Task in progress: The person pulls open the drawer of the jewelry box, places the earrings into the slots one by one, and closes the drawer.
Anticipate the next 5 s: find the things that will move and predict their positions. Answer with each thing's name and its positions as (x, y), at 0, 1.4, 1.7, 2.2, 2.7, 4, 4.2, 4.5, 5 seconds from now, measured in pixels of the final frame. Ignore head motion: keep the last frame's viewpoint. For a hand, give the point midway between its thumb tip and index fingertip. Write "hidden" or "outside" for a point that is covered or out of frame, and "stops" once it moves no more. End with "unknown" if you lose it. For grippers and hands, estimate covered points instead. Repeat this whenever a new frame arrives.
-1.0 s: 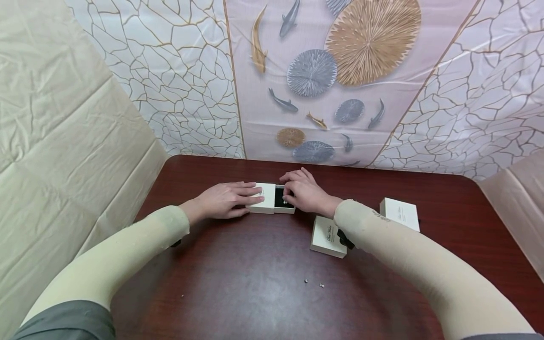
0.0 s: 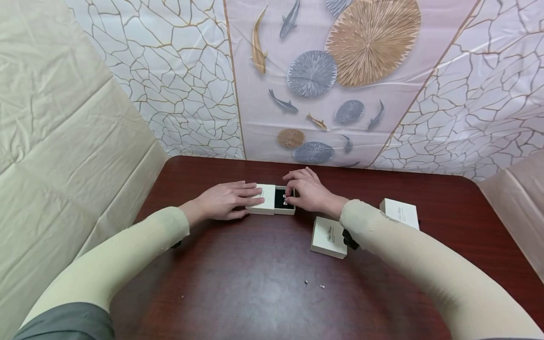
right hand: (293, 200) (304, 199) (303, 201) (303, 201) (300, 201) (295, 200) (295, 200) stops

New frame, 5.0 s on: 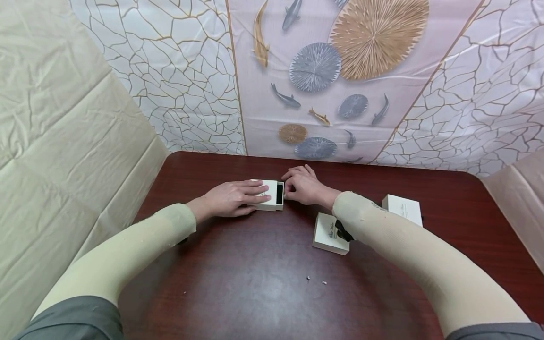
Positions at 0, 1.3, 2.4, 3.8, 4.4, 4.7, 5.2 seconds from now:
cream drawer jewelry box: (332, 233) (332, 233) (332, 233) (333, 232) (332, 232) (330, 227) (324, 214)
left hand: (267, 204) (267, 204) (267, 202) (268, 214) (272, 223) (275, 225) (279, 228)
right hand: (293, 197) (287, 198) (293, 197) (333, 232) (333, 239) (332, 234) (325, 221)

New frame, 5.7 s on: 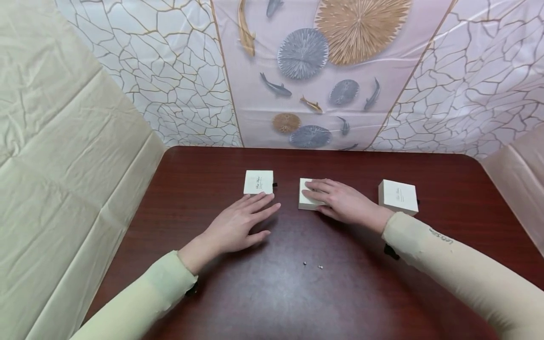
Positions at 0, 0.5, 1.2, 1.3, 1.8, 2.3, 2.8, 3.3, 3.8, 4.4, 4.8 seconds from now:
left hand: (280, 219) (286, 222) (301, 217) (306, 214) (325, 203) (325, 201) (325, 201) (322, 200) stops
right hand: (315, 200) (315, 195) (319, 189) (323, 187) (342, 186) (345, 188) (342, 188) (340, 188) (336, 189) stops

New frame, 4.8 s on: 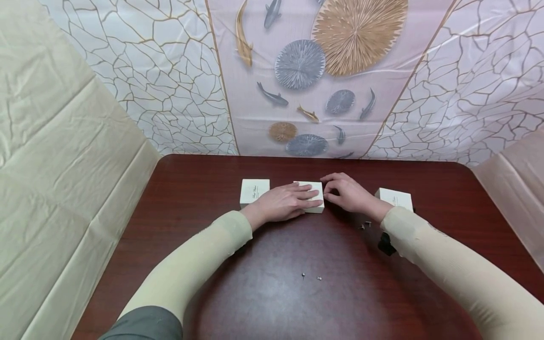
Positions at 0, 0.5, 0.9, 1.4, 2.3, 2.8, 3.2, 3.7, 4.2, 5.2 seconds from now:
right hand: (330, 196) (334, 197) (337, 197) (338, 197) (343, 197) (346, 198) (346, 198) (349, 198) (349, 198) (326, 231)

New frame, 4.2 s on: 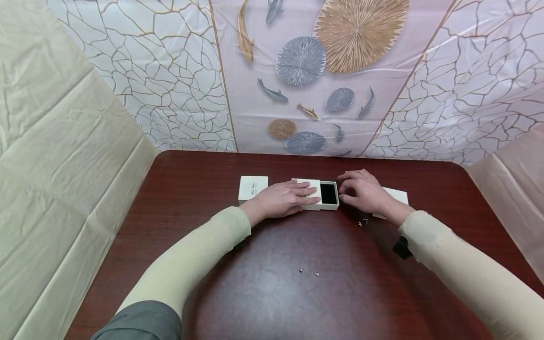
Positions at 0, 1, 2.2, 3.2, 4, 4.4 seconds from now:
small silver stud earring: (301, 270) (301, 270) (298, 271) (301, 266) (308, 249) (317, 237)
right hand: (347, 196) (325, 228) (305, 268) (305, 262) (316, 248) (324, 235)

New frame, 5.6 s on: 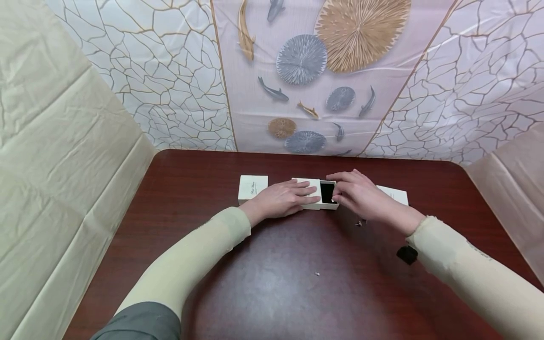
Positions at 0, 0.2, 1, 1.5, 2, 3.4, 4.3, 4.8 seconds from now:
small silver stud earring: (332, 199) (331, 198) (329, 192) stops
right hand: (339, 200) (338, 197) (337, 191) stops

